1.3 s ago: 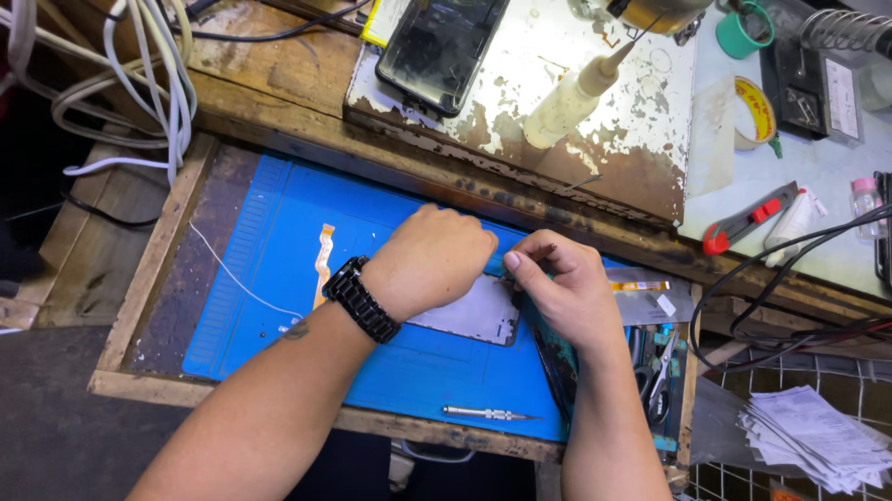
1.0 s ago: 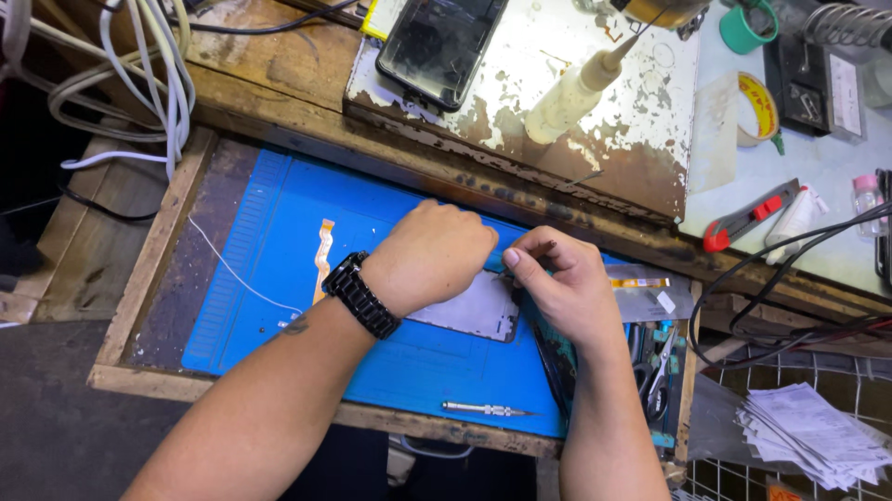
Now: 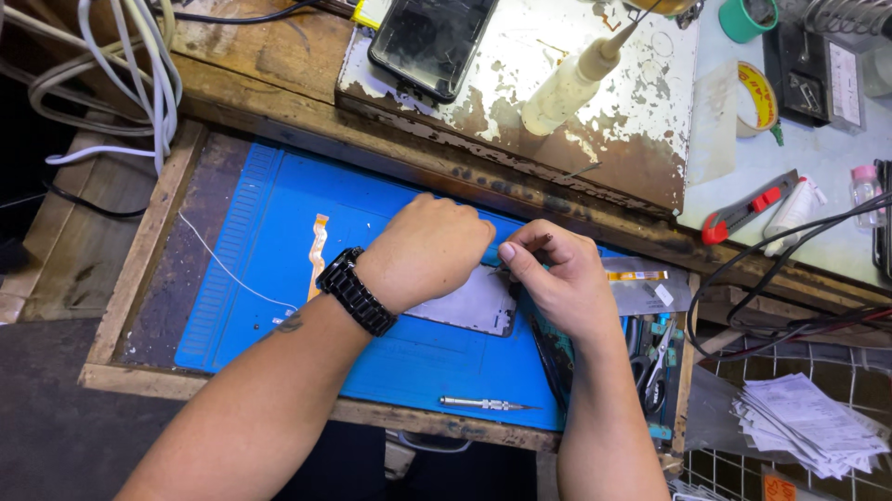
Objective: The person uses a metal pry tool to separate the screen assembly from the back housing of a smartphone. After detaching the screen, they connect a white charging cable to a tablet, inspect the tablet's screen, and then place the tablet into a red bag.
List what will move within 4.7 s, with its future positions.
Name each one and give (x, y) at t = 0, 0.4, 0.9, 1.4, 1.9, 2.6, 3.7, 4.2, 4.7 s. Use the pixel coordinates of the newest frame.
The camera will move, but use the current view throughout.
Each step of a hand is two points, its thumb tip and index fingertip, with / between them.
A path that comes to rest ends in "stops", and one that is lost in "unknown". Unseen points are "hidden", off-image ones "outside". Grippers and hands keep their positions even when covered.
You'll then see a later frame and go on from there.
copper-handled metal pry tool: (544, 256) (541, 259) (541, 257) (541, 255) (545, 257) (531, 258) (531, 259) (517, 267) (522, 268)
right hand: (504, 249)/(508, 254) (503, 249)/(507, 253) (503, 251)/(508, 255) (502, 249)/(507, 253) (504, 247)/(507, 252) (497, 249)/(501, 254) (508, 265)/(502, 254) (494, 273)/(493, 256) (503, 276)/(498, 260)

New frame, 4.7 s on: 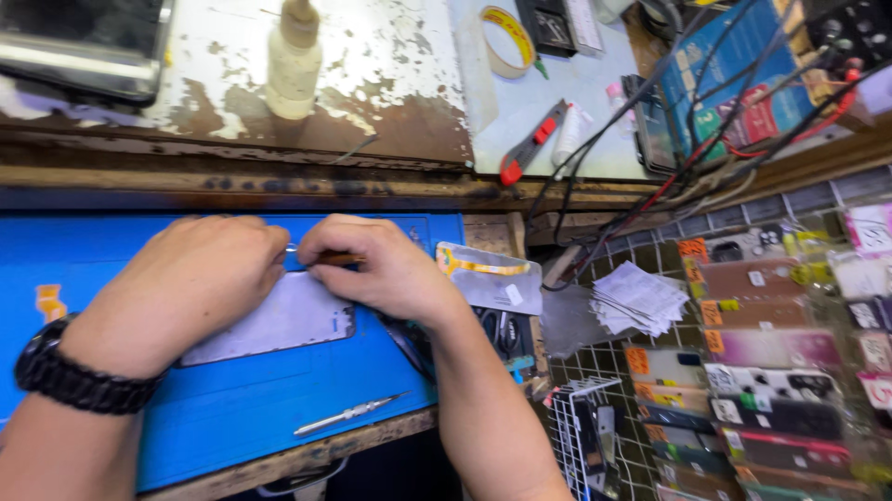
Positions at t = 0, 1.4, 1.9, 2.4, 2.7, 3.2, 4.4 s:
copper-handled metal pry tool: (336, 259) (344, 271) (358, 267) (365, 259) (368, 249) (373, 252) (391, 317)
left hand: (277, 264)/(270, 261) (249, 262)/(248, 268) (247, 261)/(244, 268) (246, 252)/(241, 256) (240, 248)/(242, 250) (242, 250)/(238, 256) (265, 285)/(251, 270)
right hand: (319, 275)/(307, 260) (328, 286)/(305, 279) (338, 281)/(322, 274) (346, 275)/(331, 266) (348, 266)/(334, 262) (354, 268)/(340, 259) (360, 310)/(354, 296)

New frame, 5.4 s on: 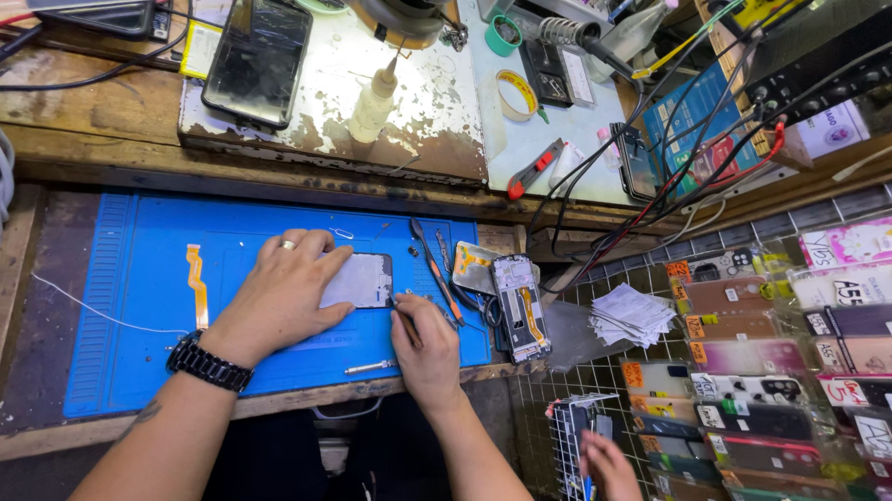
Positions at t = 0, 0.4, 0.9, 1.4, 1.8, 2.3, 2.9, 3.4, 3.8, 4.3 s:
copper-handled metal pry tool: (408, 326) (403, 330) (401, 330) (394, 317) (390, 311) (395, 313) (406, 301) stops
left hand: (348, 309)/(348, 253) (351, 315)/(347, 249) (350, 312)/(345, 251) (350, 314)/(348, 251) (346, 311)/(344, 251) (349, 312)/(348, 250) (351, 310)/(338, 244) outside outside outside
right hand: (393, 315)/(401, 306) (390, 319)/(399, 312) (389, 318)/(396, 311) (387, 308)/(392, 304) (387, 298)/(391, 294) (387, 298)/(392, 297) (395, 290)/(397, 278) stops

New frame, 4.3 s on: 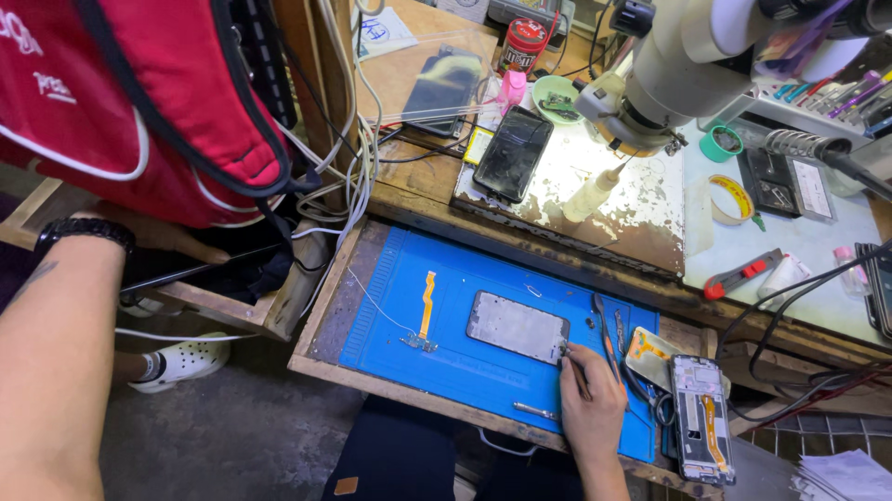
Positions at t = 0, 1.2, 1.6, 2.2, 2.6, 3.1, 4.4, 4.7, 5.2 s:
black tablet: (209, 250) (158, 285) (159, 386) (359, 458) (419, 473) (434, 477) (469, 420) (477, 407) (480, 409)
copper-handled metal pry tool: (578, 377) (582, 377) (583, 377) (566, 400) (556, 422) (544, 448) (520, 482) (536, 467) (561, 446)
white charging cable: (174, 338) (191, 393) (243, 429) (276, 495) outside outside outside outside outside
left hand: (222, 267)/(194, 202) (132, 248)/(94, 273) (108, 360)/(111, 373) (289, 439)/(290, 426) (357, 443)/(344, 433) (393, 477)/(401, 418) (389, 389)/(403, 366) (395, 388)/(401, 359) outside/(406, 366)
right hand: (567, 360)/(573, 352) (567, 360)/(574, 350) (569, 356)/(573, 346) (560, 396)/(553, 382) (484, 448)/(482, 414) (517, 443)/(506, 414) (495, 497)/(472, 412) (524, 463)/(499, 402) (537, 457)/(515, 402)

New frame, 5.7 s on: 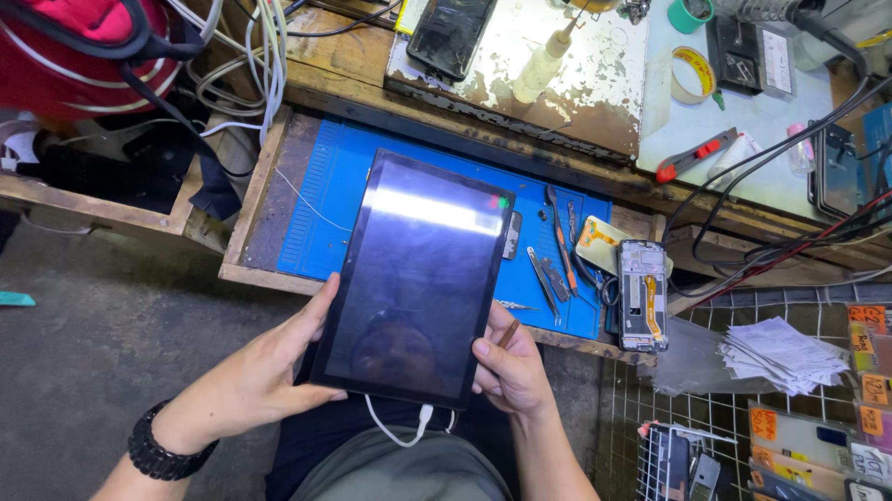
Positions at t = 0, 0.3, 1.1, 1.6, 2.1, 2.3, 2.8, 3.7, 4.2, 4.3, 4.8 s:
black tablet: (414, 278) (415, 283) (397, 292) (364, 295) (356, 310) (355, 337) (347, 379) (362, 384) (346, 377) (342, 370) (325, 354)
copper-handled metal pry tool: (507, 335) (501, 340) (474, 355) (460, 350) hidden hidden hidden hidden hidden hidden (427, 381)
white charging cable: (397, 441) (396, 436) (379, 421) (335, 419) (312, 422) (302, 436) (245, 439) (200, 346) (223, 327) (213, 324) (159, 315)
left hand: (342, 400)/(333, 271) (331, 379)/(332, 276) (315, 298)/(331, 284) (289, 300)/(297, 286) (275, 313)/(286, 300) (275, 333)/(288, 319) (290, 355)/(302, 348) (339, 397)/(325, 383) (281, 394)/(279, 371) (276, 384)/(271, 365) (285, 357)/(268, 342)
right hand: (479, 343)/(463, 288) (473, 348)/(461, 292) (443, 361)/(428, 312) (436, 347)/(424, 312) (448, 338)/(450, 291) (459, 334)/(461, 290) (448, 372)/(438, 332) (409, 389)/(398, 366) (424, 385)/(415, 370) (423, 381)/(416, 366) (404, 388)/(392, 372)

